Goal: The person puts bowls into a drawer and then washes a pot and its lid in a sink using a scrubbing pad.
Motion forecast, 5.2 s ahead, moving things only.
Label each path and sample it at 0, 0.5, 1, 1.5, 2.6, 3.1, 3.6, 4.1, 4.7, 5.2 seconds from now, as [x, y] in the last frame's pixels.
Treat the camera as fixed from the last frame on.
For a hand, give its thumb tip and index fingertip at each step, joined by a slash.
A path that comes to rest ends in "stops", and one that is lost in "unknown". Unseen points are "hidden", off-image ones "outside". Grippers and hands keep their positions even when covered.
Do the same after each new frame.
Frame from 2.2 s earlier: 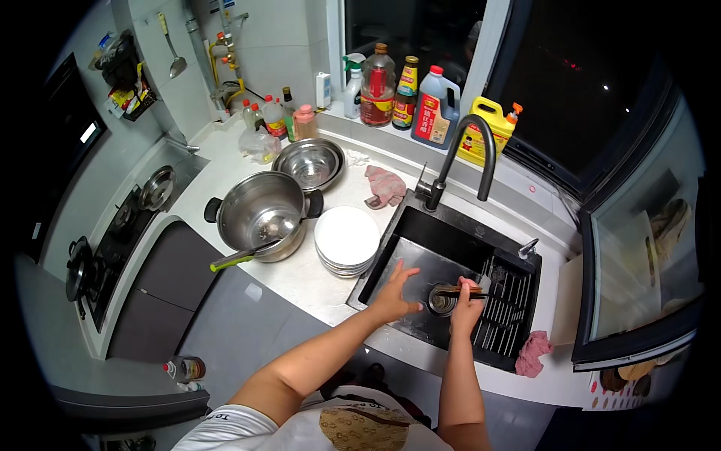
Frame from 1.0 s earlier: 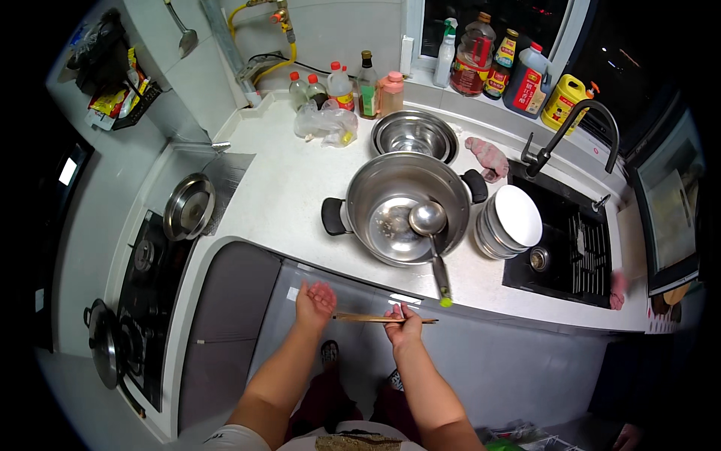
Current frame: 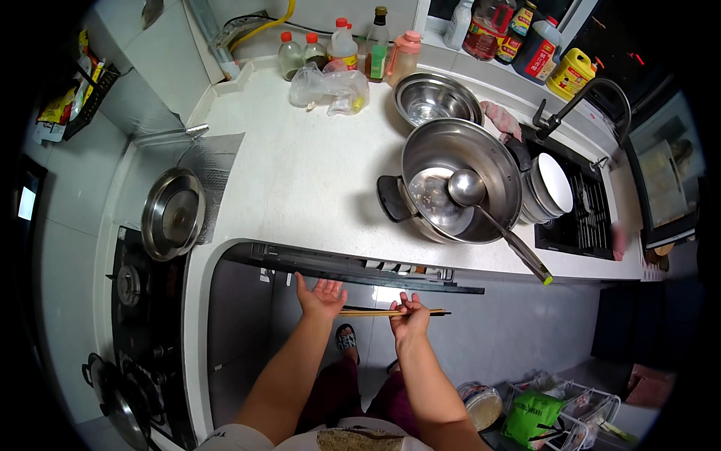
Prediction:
bunch of chopsticks: [394, 312] [423, 312] [383, 311] [386, 274] hidden hidden hidden hidden hidden hidden
dish rack drawer with gray front: [355, 277] [345, 308] stops
white ceramic bowl: [552, 184] [552, 184] [552, 184] [552, 184] [552, 184] [549, 182] [581, 175] [609, 205] [526, 306] [307, 290]
left hand: [295, 272]/[328, 273] [299, 318]/[327, 331] [381, 330]/[377, 311] [388, 267]/[389, 270] [409, 293]/[410, 291] [540, 227]/[527, 208] [561, 214]/[562, 183] [574, 236]/[582, 207] [484, 329]/[503, 295] [316, 307]/[307, 304]
right hand: [408, 304]/[413, 294] [456, 294]/[428, 293] [372, 325]/[381, 320] [408, 285]/[416, 273] [444, 285]/[448, 283] [539, 215]/[537, 211] [573, 198]/[570, 193] [606, 214]/[600, 206] [513, 335]/[514, 331] [315, 301]/[322, 276]

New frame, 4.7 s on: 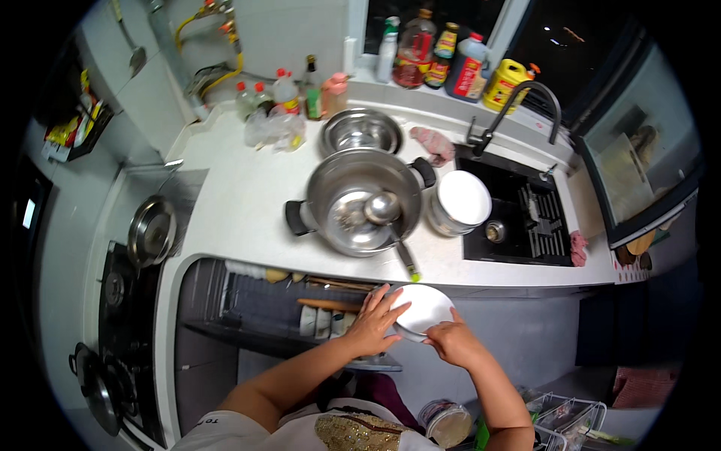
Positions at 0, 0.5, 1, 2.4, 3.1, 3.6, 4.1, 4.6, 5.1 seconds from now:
white ceramic bowl: [421, 310] [257, 300] [235, 305] [228, 303] stops
white ceramic bowl: [463, 197] [463, 197] [463, 197] [460, 198] [500, 188] [522, 209] [482, 280] [306, 314] [256, 310]
left hand: [397, 336]/[410, 302] [261, 315]/[257, 314] [236, 303]/[234, 307] [459, 236]/[441, 220] [484, 224]/[473, 201] [504, 235]/[500, 208] [450, 315]/[430, 270] [308, 336]/[306, 334] [255, 316]/[253, 315]
right hand: [427, 342]/[430, 338] [260, 309]/[268, 290] [236, 311]/[243, 299] [465, 229]/[462, 227] [503, 205]/[499, 202] [532, 224]/[524, 215] [483, 306]/[482, 300] [329, 329]/[324, 321] [259, 321]/[270, 310]

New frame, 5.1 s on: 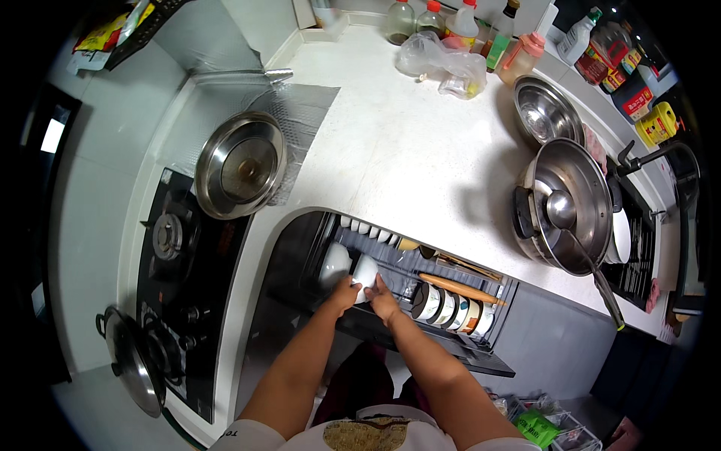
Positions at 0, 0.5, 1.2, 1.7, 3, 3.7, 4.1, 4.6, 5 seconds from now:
white ceramic bowl: [621, 235] [621, 235] [618, 233] [651, 243] [522, 321] [372, 274] [369, 282] stops
left hand: [361, 284]/[355, 279] [348, 279]/[338, 271] [592, 288]/[602, 261] [623, 276]/[637, 249] [498, 342]/[498, 329] [375, 283]/[361, 277] [420, 295]/[416, 281] [583, 288]/[587, 255] [594, 277]/[597, 239]
right hand: [364, 290]/[376, 276] [355, 292]/[358, 280] [599, 260]/[603, 245] [643, 254]/[638, 249] [523, 338]/[526, 320] [372, 294]/[377, 284] [441, 304]/[441, 293] [595, 263]/[598, 247] [604, 251]/[602, 252]

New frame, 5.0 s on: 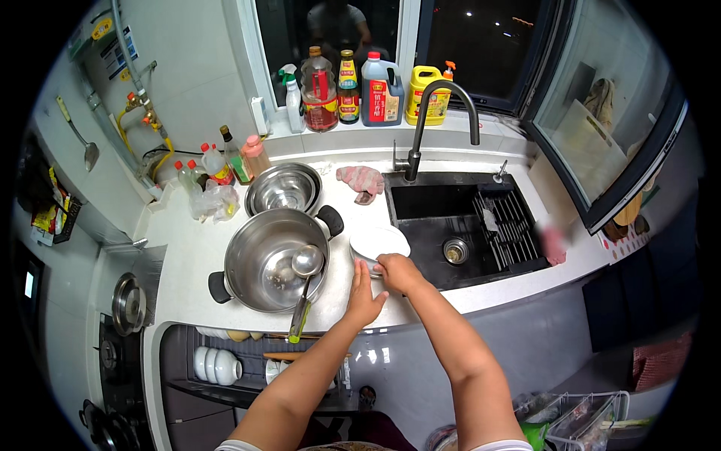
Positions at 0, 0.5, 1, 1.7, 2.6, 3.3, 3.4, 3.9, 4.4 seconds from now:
white ceramic bowl: [380, 246] [433, 235] [414, 294] [254, 365] [239, 369] stops
white ceramic bowl: hidden [377, 250] [377, 250] [377, 250] [377, 250] [388, 244] [401, 244] [435, 250] [380, 326]
left hand: [385, 294]/[361, 260] [417, 288]/[404, 248] [401, 328]/[391, 286] [263, 379]/[257, 376] [254, 368]/[246, 358] [374, 295]/[363, 273] [384, 296]/[373, 273] [411, 298]/[401, 272] [364, 349]/[339, 315]
right hand: [378, 266]/[382, 267] [451, 244]/[441, 241] [436, 301]/[433, 301] [267, 378]/[271, 359] [269, 375]/[269, 370] [385, 272]/[388, 270] [399, 264]/[402, 262] [444, 262]/[441, 254] [399, 346]/[400, 336]

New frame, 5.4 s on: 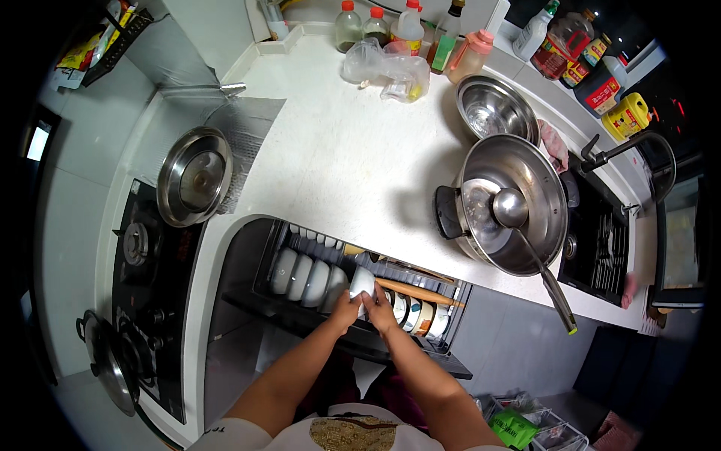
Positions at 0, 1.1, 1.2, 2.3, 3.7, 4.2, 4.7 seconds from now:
dish rack drawer with gray front: [355, 302] [355, 302] [359, 304] [380, 252] [395, 287] [395, 287] hidden
large steel pot with black handles: [507, 205] [507, 205] [507, 205] [507, 205] [539, 220] [604, 230] [568, 238]
left hand: [359, 296]/[350, 293] [291, 325]/[286, 321] [298, 320]/[299, 321] [323, 234]/[322, 235] [508, 251]/[505, 251] [589, 249]/[585, 246] [566, 252]/[562, 250]
right hand: [362, 295]/[373, 283] [388, 361]/[383, 361] [392, 358]/[388, 358] [424, 273]/[422, 267] [550, 297]/[560, 264] [612, 282]/[616, 267] [574, 266]/[576, 259]

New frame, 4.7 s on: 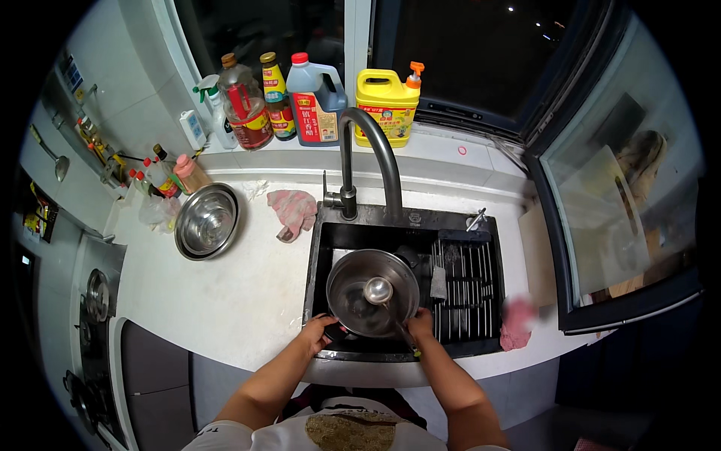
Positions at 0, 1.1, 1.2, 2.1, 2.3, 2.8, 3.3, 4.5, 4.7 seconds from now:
steel ladle with green-tipped handle: [391, 316] [391, 316] [391, 316] [380, 316] [376, 315] [360, 319] [362, 322] [359, 326] [357, 318]
gray scrubbing pad: [438, 283] [438, 283] [438, 283] [441, 278] [437, 276] [377, 298] stops
left hand: [337, 318]/[337, 315] [322, 186]/[321, 179] [318, 188]/[317, 179] [384, 320]/[380, 316] [382, 321]/[384, 320] [365, 327]/[365, 330] [365, 334]/[368, 335] [360, 339]/[363, 341] [359, 332]/[363, 331]
right hand: [405, 320]/[413, 309] [390, 272]/[390, 267] [391, 265]/[389, 263] [438, 291]/[448, 279] [432, 291]/[438, 281] [381, 311]/[382, 304] [392, 284]/[392, 279] [385, 298]/[385, 292] [375, 302]/[383, 301]

